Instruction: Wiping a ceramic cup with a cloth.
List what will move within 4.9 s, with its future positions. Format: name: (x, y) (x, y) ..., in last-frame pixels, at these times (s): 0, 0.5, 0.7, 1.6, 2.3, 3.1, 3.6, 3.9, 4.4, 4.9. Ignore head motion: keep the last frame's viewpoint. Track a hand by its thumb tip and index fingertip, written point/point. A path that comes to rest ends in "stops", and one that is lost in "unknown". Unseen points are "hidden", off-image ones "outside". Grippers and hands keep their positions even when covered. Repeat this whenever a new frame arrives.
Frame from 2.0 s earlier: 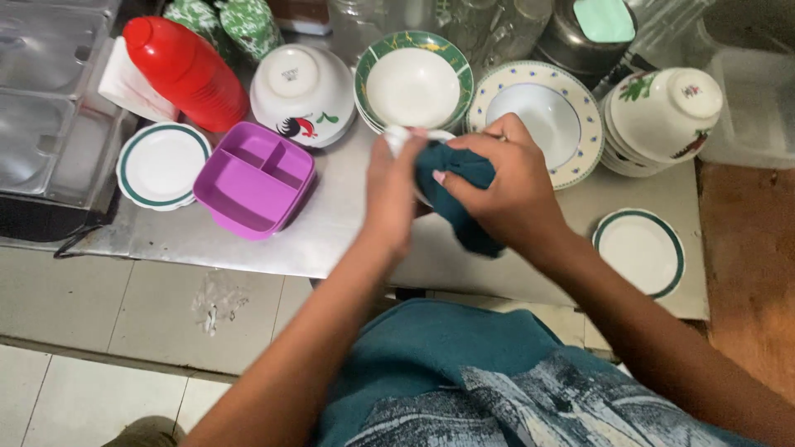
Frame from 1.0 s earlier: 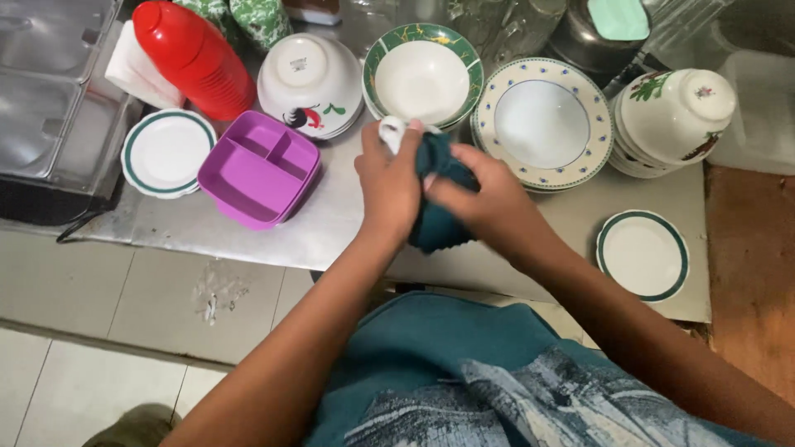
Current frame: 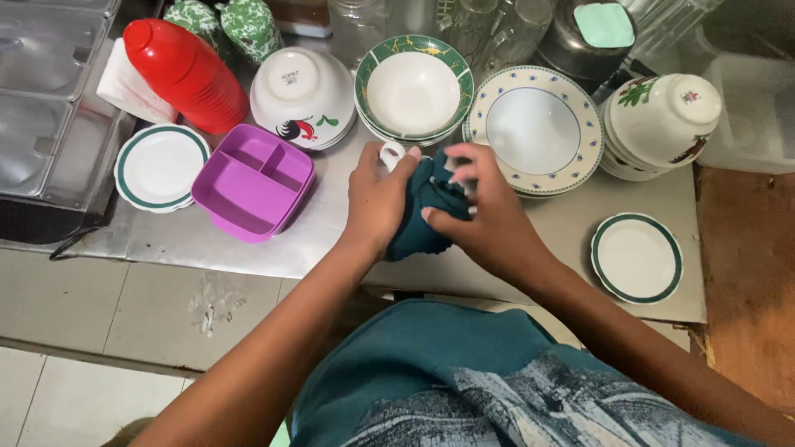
dark teal cloth: (425, 209) (429, 210) (434, 204) (433, 178) (427, 204) (448, 197) (488, 140) (510, 145) (467, 150) (447, 148)
white cup with green print: (400, 164) (407, 175) (404, 168) (406, 150) (399, 177) (420, 163) (399, 158) (386, 151) (439, 196) (437, 206)
left hand: (413, 152)/(404, 156) (427, 168)/(404, 164) (425, 163)/(403, 158) (415, 163)/(410, 138) (416, 167)/(402, 176) (440, 161)/(416, 145) (375, 124)/(375, 133) (342, 115)/(389, 123) (415, 182)/(420, 160) (410, 173)/(416, 165)
right hand: (428, 215)/(448, 156) (435, 199)/(446, 209) (441, 204)/(431, 195) (439, 189)/(438, 177) (436, 246)/(418, 196) (438, 211)/(448, 181) (514, 159)/(506, 157) (541, 140)/(516, 125) (498, 119)/(441, 120) (452, 153)/(448, 124)

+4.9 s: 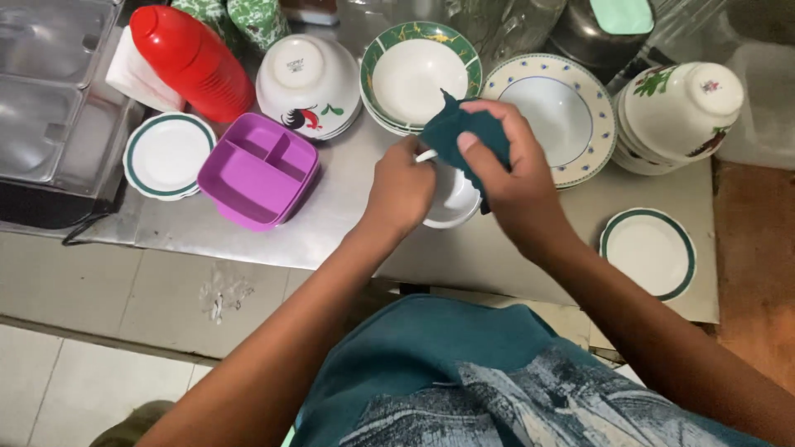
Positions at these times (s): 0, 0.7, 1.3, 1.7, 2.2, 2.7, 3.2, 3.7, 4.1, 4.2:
dark teal cloth: (462, 134) (477, 129) (490, 137) (470, 141) (485, 136) (489, 142) (467, 144) (508, 149) (499, 182) (500, 183)
white cup with green print: (450, 195) (442, 175) (433, 157) (415, 129) (434, 162) (420, 149) (409, 160) (464, 136) (479, 137) (484, 134)
left hand: (422, 160)/(429, 153) (430, 152)/(444, 139) (415, 152)/(420, 142) (416, 140)/(431, 138) (441, 163)/(449, 154) (429, 156)/(444, 156) (421, 167)/(433, 169) (432, 139)/(428, 126) (461, 142)/(442, 112) (473, 127)/(445, 112)
right hand: (468, 140)/(464, 109) (484, 127)/(483, 104) (487, 141)/(488, 128) (466, 152)/(479, 128) (486, 123)/(469, 125) (490, 153)/(488, 151) (462, 150)/(466, 120) (486, 149)/(490, 118) (512, 127)/(494, 125) (518, 121)/(496, 123)

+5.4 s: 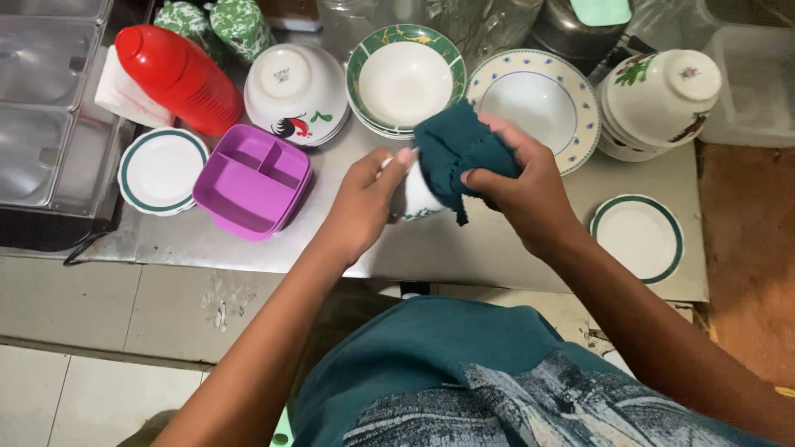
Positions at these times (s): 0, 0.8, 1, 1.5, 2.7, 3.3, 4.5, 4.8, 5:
dark teal cloth: (457, 151) (408, 185) (410, 193) (458, 179) (450, 161) (474, 157) (518, 89) (470, 132) (459, 156)
white cup with green print: (417, 192) (375, 213) (377, 220) (422, 209) (415, 190) (427, 185) (447, 155) (435, 161) (421, 162)
left hand: (408, 152)/(413, 178) (368, 146)/(390, 174) (373, 146)/(393, 178) (393, 125)/(412, 157) (392, 109)/(402, 135) (403, 125)/(423, 147) (392, 80)/(443, 124) (393, 59)/(463, 82) (400, 87)/(445, 104)
right hand: (468, 179)/(468, 127) (396, 206)/(416, 137) (392, 214)/(422, 165) (448, 196)/(445, 137) (441, 177)/(435, 149) (464, 169)/(473, 111) (506, 102)/(513, 68) (476, 140)/(480, 82) (470, 171)/(461, 116)

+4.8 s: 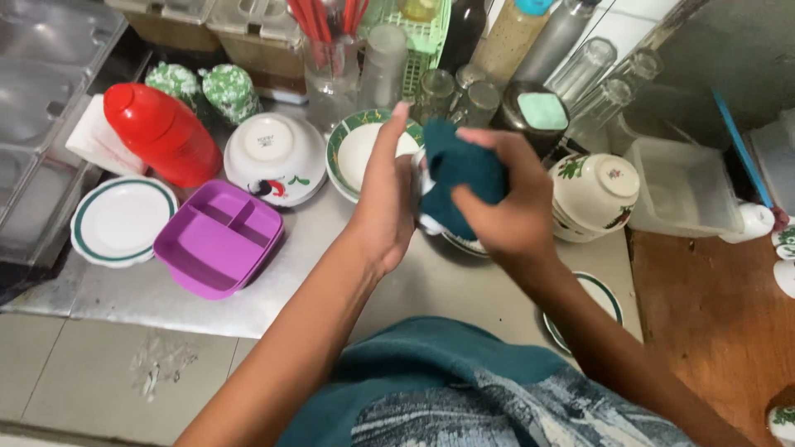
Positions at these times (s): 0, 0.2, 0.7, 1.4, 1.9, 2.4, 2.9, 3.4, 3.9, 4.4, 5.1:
dark teal cloth: (457, 176) (447, 196) (522, 146) (490, 161) (475, 155) (467, 191) (480, 214) (477, 198) (451, 197) (433, 225) (251, 310)
white cup with green print: (425, 199) (407, 203) (452, 184) (441, 171) (444, 193) (432, 212) (436, 207) (426, 178) (408, 180) (384, 211) (417, 255)
left hand: (398, 105)/(452, 135) (395, 135)/(432, 155) (446, 163)/(442, 149) (473, 198)/(433, 131) (448, 224)/(431, 111) (425, 251)/(442, 136) (429, 241)/(450, 140) (448, 184)/(424, 135) (407, 126)/(399, 147) (367, 164)/(378, 178) (388, 208)/(397, 223)
right hand: (462, 184)/(468, 135) (455, 212)/(452, 160) (521, 143)/(507, 136) (494, 170)/(487, 151) (460, 165)/(452, 142) (453, 192)/(460, 183) (476, 170)/(464, 183) (481, 160)/(459, 168) (444, 190)/(444, 162) (425, 226)/(419, 192) (406, 289)/(424, 226)

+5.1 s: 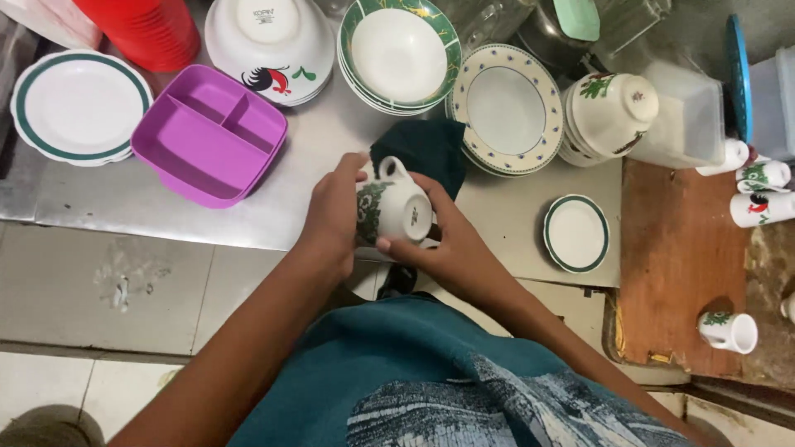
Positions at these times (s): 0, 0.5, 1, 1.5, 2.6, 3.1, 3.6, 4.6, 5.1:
dark teal cloth: (425, 149) (425, 149) (425, 149) (425, 149) (425, 149) (425, 149) (425, 149) (425, 149) (421, 196)
white cup with green print: (393, 209) (447, 197) (531, 129) (513, 119) (521, 55) (676, 236) stops
white cup with green print: (728, 332) (728, 332) (728, 332) (728, 332) (728, 332) (568, 229) (534, 248) (300, 273) (282, 291)
left hand: (358, 155)/(369, 172) (391, 171)/(399, 191) (403, 225)/(393, 232) (399, 245)/(399, 256) (393, 237)/(389, 244) (384, 277)/(377, 276) (385, 271)/(385, 266) (369, 193)/(372, 129) (338, 158)/(387, 141)
right hand: (382, 248)/(400, 176) (398, 266)/(418, 183) (475, 217)/(489, 162) (505, 151)/(523, 114) (516, 121)/(536, 59) (553, 259)/(574, 200) (521, 262)/(535, 219) (425, 235)/(425, 197) (371, 238)/(365, 199)

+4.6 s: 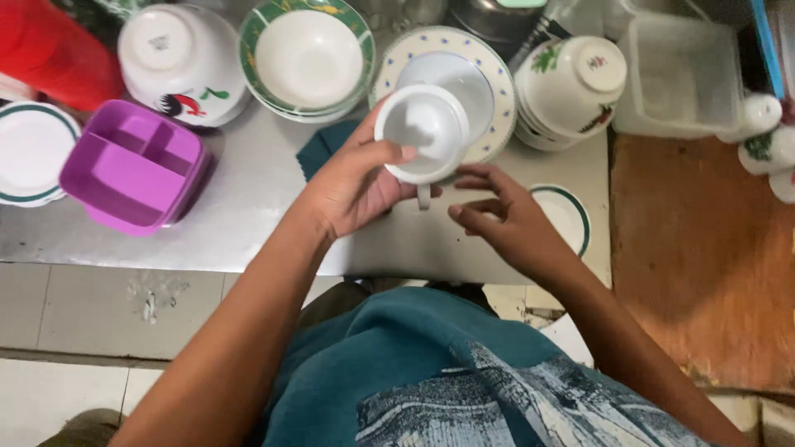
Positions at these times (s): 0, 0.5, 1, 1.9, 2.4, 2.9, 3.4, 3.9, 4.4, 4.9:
dark teal cloth: (323, 148) (389, 181) (444, 208) (432, 165) (448, 159) (469, 174) (471, 172) (471, 182) (451, 200) (437, 227)
white cup with green print: (422, 133) (420, 134) (399, 144) (393, 142) (409, 151) (440, 164) (419, 170) (431, 182) (413, 187) (418, 199)
left hand: (408, 154)/(416, 90) (380, 111)/(430, 105) (357, 103)/(408, 81) (397, 99)/(396, 96) (419, 101)/(417, 106) (448, 121)/(446, 124) (427, 102)/(443, 131) (447, 131)/(427, 136) (414, 134)/(413, 160) (430, 150)/(417, 171)
right hand: (456, 211)/(458, 172) (395, 210)/(394, 169) (437, 206)/(455, 161) (426, 145)/(430, 137) (434, 180)/(452, 133) (444, 175)/(469, 133) (463, 188)/(477, 158) (453, 165)/(445, 175) (451, 208)/(446, 155) (432, 237)/(428, 189)

